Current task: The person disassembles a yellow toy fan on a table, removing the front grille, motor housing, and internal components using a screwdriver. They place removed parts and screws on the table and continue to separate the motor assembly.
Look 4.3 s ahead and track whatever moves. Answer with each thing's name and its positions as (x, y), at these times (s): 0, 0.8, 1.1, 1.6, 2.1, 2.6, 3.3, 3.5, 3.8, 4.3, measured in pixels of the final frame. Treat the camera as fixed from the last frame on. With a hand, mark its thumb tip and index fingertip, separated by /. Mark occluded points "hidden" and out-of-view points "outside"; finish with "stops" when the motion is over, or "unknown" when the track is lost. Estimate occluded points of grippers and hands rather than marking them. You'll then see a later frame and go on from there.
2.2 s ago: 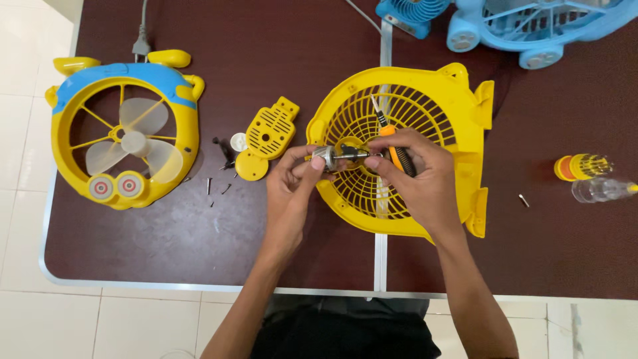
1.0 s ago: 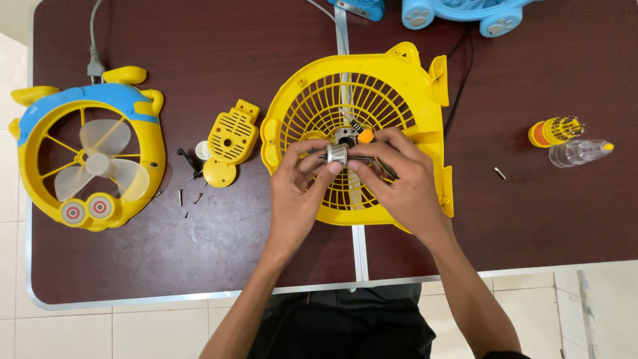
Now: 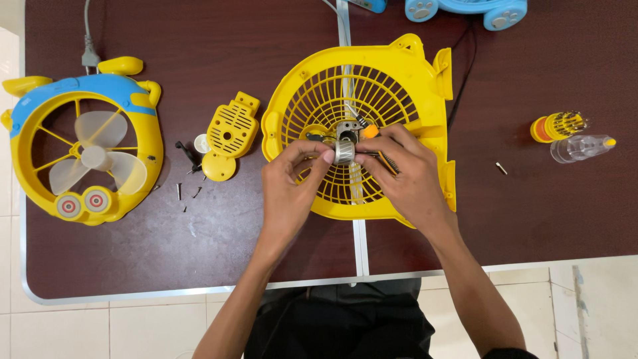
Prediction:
orange and black screwdriver: (372, 135) (372, 139) (370, 134) (387, 127) (366, 112) (356, 115) (356, 114) (353, 111) (307, 116) (182, 162)
silver motor rotor with shaft: (344, 152) (344, 155) (345, 156) (350, 146) (355, 139) (347, 138) (343, 137) (339, 140) (326, 145) (301, 153)
left hand: (330, 155)/(330, 150) (329, 155)/(330, 149) (332, 160)/(333, 152) (338, 148)/(341, 142) (299, 141)/(297, 118) (291, 150)/(291, 132) (291, 151)/(290, 132) (288, 151)/(288, 133) (258, 156)/(254, 139) (171, 195)/(162, 182)
right hand: (357, 161)/(360, 144) (357, 163)/(360, 148) (361, 163)/(360, 149) (373, 151)/(379, 142) (355, 139)/(363, 130) (347, 142)/(356, 132) (343, 142)/(354, 131) (339, 139)/(346, 127) (297, 146)/(297, 129) (186, 187)/(182, 173)

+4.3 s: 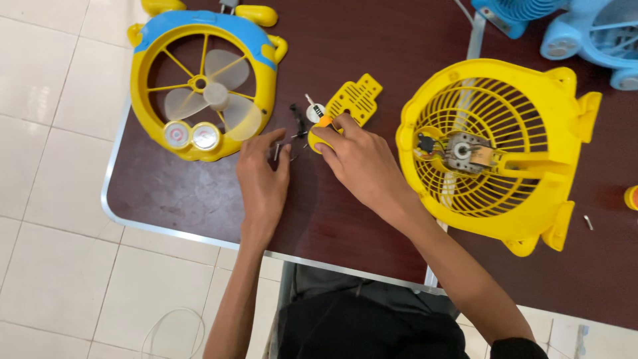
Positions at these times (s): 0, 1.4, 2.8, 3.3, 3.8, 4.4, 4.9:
orange and black screwdriver: (324, 122) (336, 113) (515, 151) (511, 153) (507, 158) stops
black motor bearing bracket: (298, 121) (284, 106) (481, 145) (476, 146) (472, 149) stops
yellow vented motor cover: (351, 104) (329, 116) (351, 114) stops
left hand: (286, 149)/(282, 134) (288, 121)/(280, 116) (482, 154)/(477, 139) (478, 156)/(474, 143) (474, 161)/(470, 145) (472, 152)/(468, 143) (472, 150)/(468, 146)
right hand: (319, 147)/(316, 132) (329, 137)/(324, 121) (497, 149)/(489, 153) (494, 151)/(486, 154) (489, 155)/(482, 160) stops

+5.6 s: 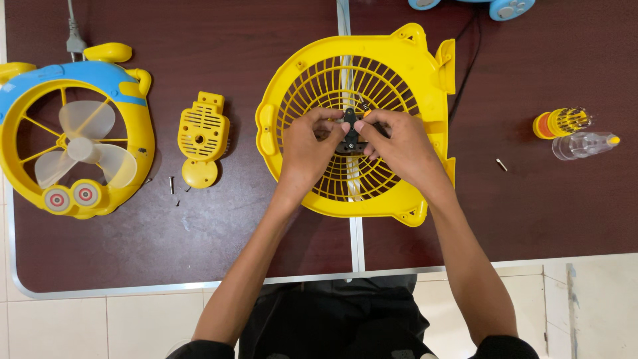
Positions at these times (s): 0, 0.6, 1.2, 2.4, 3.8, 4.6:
orange and black screwdriver: (375, 123) (377, 124) (386, 139) (360, 146) stops
left hand: (345, 126)/(340, 114) (337, 135)/(335, 114) (342, 152)/(341, 117) (335, 151)/(341, 121) stops
right hand: (358, 127)/(357, 134) (356, 128)/(354, 125) (373, 143)/(386, 122) (356, 153)/(361, 137) (349, 157)/(360, 132) (354, 158)/(367, 126)

